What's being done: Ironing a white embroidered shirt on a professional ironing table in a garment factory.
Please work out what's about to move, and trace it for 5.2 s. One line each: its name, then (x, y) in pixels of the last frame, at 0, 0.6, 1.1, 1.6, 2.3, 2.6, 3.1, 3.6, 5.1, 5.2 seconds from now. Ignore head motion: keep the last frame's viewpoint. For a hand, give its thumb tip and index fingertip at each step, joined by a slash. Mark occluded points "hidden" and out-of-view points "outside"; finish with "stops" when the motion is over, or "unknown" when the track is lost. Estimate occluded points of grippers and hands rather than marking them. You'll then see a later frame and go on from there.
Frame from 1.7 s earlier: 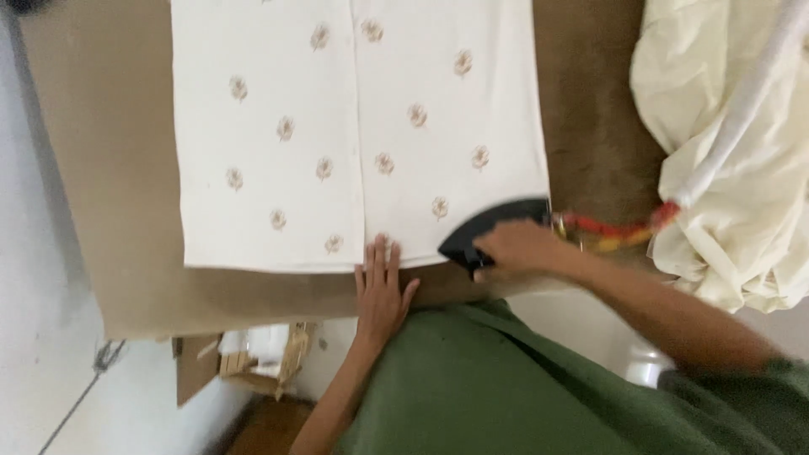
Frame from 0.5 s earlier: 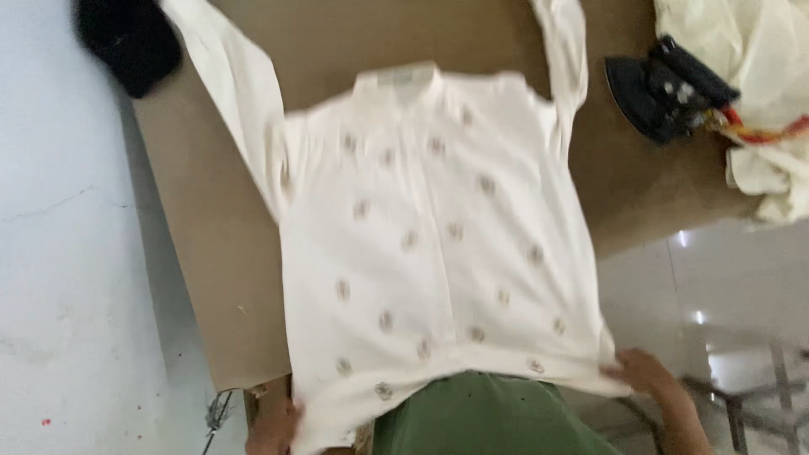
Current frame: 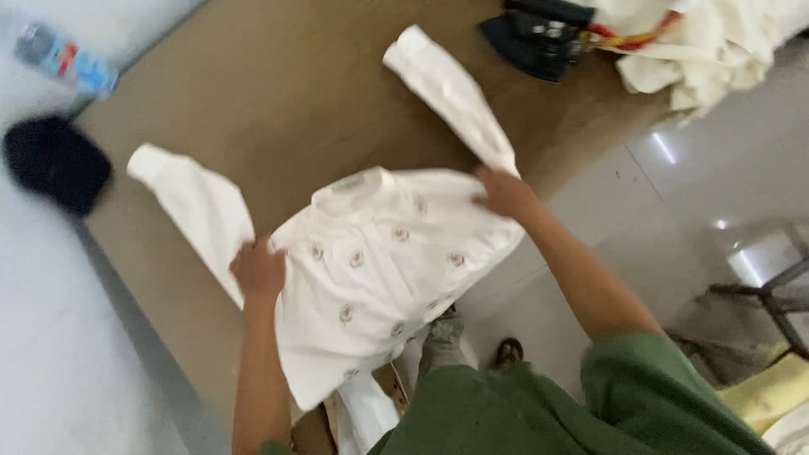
black steam iron: (537, 35) (537, 35) (537, 35) (537, 35) (537, 35) (537, 35) (490, 114) (281, 252) stops
white embroidered shirt: (379, 272) (449, 164) (596, 237) (594, 359) (661, 447) hidden hidden hidden hidden hidden
cream embroidered shirt: (689, 44) (689, 44) (689, 44) (689, 44) (689, 44) (689, 44) (689, 44) (575, 105) (429, 285) (430, 294)
left hand: (287, 245)/(270, 235) (457, 67)/(461, 58) (763, 101)/(764, 94) (517, 308)/(552, 316) (503, 209)/(506, 200) (616, 128)/(617, 117) (559, 76)/(530, 82) (390, 168)/(385, 166) (344, 300)/(348, 297) (350, 314)/(357, 309)
right hand: (474, 204)/(481, 175) (442, 322)/(454, 323) (542, 372)/(546, 389) (514, 304)/(542, 324) (529, 273)/(556, 265) (607, 212)/(628, 198) outside (542, 233)/(539, 230) (365, 292)/(324, 283) (372, 297)/(356, 280)

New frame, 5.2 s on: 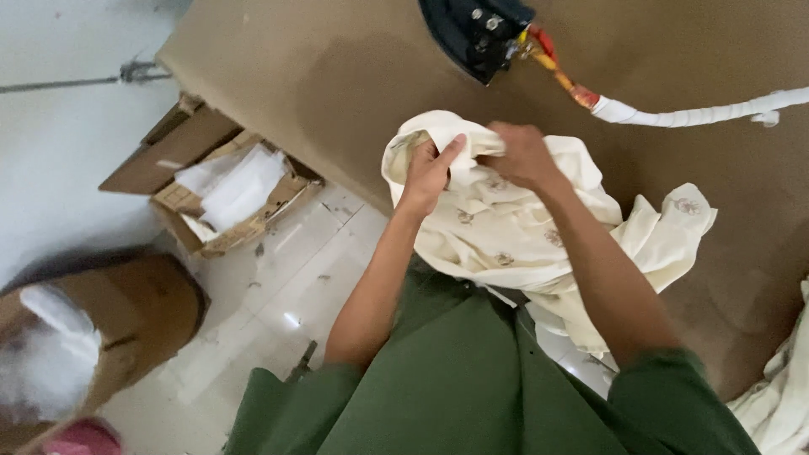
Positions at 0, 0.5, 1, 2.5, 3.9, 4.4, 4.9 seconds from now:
cream embroidered shirt: (518, 221) outside outside (477, 194) (537, 192) (523, 192) (523, 180)
left hand: (461, 144)/(461, 150) (513, 279)/(501, 284) (488, 316)/(491, 295) (330, 10)/(285, 21) (374, 53)/(341, 71) stops
right hand: (476, 162)/(487, 139) (565, 225)/(598, 193) (522, 417)/(523, 397) (625, 315)/(619, 281) (673, 310)/(687, 291) (675, 295)/(667, 310) (680, 274)/(664, 293)

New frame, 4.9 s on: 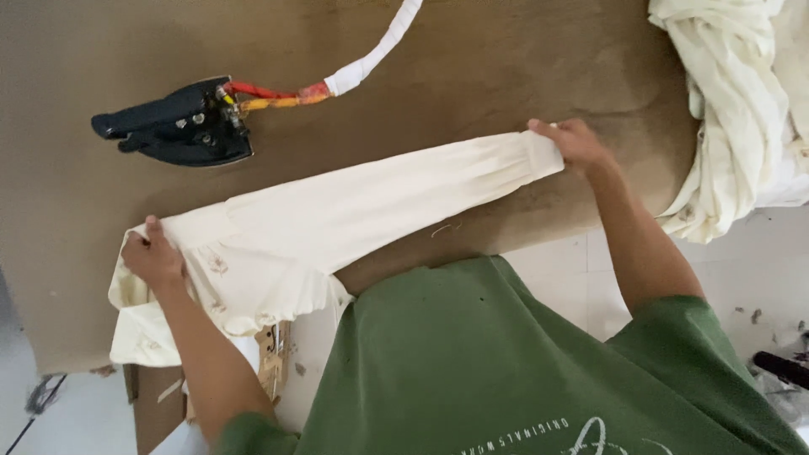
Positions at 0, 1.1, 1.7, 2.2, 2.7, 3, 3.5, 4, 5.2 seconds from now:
black steam iron: (180, 125) (180, 125) (180, 125) (332, 98) (540, 113) (470, 180) (389, 166) (341, 201) (225, 210)
cream embroidered shirt: (259, 259) (238, 250) (230, 253) (229, 258) (243, 250) (246, 253) (249, 261) (226, 270) (213, 276)
left hand: (150, 213)/(152, 248) (313, 194)/(270, 168) (305, 190)/(262, 167) (314, 187)/(275, 165) (318, 195)/(280, 173) (370, 235)/(352, 212) (185, 243)/(149, 257) (148, 245)/(165, 258) (110, 234)/(106, 235)
right hand: (529, 128)/(540, 148) (530, 82)/(561, 83) (182, 53)/(194, 37) (283, 85)/(312, 77) (512, 88)/(551, 96) (438, 207)/(456, 184) (323, 162)/(356, 154) (277, 208)/(314, 192) (138, 226)/(170, 209)

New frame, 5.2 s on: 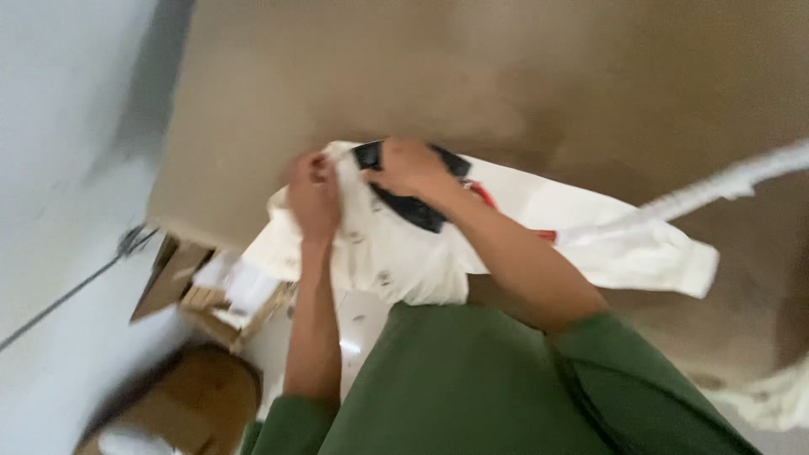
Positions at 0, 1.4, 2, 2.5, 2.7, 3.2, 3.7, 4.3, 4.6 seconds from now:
black steam iron: (407, 183) (764, 125) (764, 125) (764, 125) (764, 125) (764, 125) (748, 102) (664, 185) (607, 234)
cream embroidered shirt: (392, 246) (557, 263) (715, 420) (717, 318) (665, 289) (699, 289) (729, 272) (703, 315) (674, 321)
left hand: (328, 162)/(322, 159) (703, 265)/(706, 243) (481, 311)/(481, 304) (362, 231)/(357, 223) (345, 206)/(323, 202) (351, 207)/(334, 212) (356, 208)/(351, 216) (360, 227)/(349, 215) (354, 236)/(343, 233)
right hand: (364, 171)/(392, 169) (701, 225)/(698, 225) unknown

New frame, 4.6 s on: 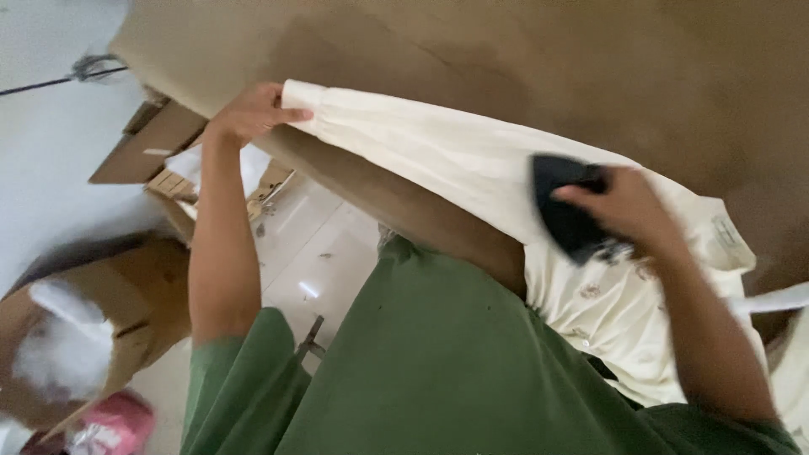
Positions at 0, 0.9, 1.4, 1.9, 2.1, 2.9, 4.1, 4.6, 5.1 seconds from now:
black steam iron: (579, 207) (355, 133) (327, 114) (559, 153) (514, 185) (707, 28) hidden hidden (693, 47)
cream embroidered shirt: (607, 278) (562, 238) (584, 252) (632, 273) (638, 269) (662, 258) (521, 380) (563, 182) (529, 179)
left hand: (312, 115)/(303, 113) (272, 114)/(266, 80) (222, 88)/(214, 76) (336, 108)/(331, 73) (347, 98)/(343, 69) (541, 153)/(554, 130) (189, 232)/(199, 210) outside (309, 8)/outside
right hand: (556, 194)/(580, 194) (276, 123)/(327, 111) (238, 88)/(285, 82) (539, 108)/(571, 140) (493, 156)/(517, 165) (725, 31)/outside unknown

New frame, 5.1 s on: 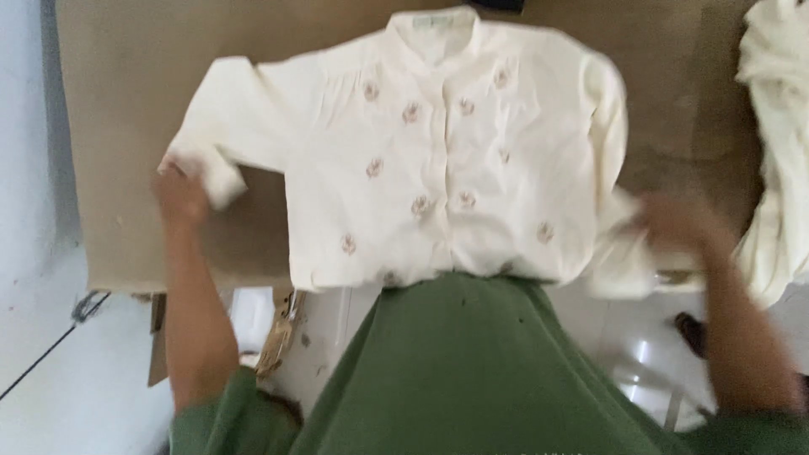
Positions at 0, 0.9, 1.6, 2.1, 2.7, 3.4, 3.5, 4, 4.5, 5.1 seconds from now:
black steam iron: (499, 5) (499, 5) (499, 5) (499, 5) outside outside (498, 64) (476, 127) (446, 108) (372, 217)
cream embroidered shirt: (440, 164) (440, 164) (451, 146) (442, 143) (437, 111) (450, 146) (444, 145) (446, 145) (422, 142) (406, 125)
left hand: (198, 161)/(174, 160) (286, 258)/(282, 253) (397, 116)/(394, 94) (409, 40)/(399, 36) (388, 95)/(382, 82) (454, 82)/(443, 41) (452, 78)/(441, 44) (455, 48)/(439, 49) (368, 29)/(348, 39) (271, 141)/(261, 150)
right hand: (642, 211)/(638, 207) (621, 238)/(643, 236) (523, 88)/(529, 69) (465, 27)/(473, 25) outside outside (485, 45)/(517, 48) (443, 87)/(464, 81) (406, 77)/(427, 71) (329, 238)/(343, 214)

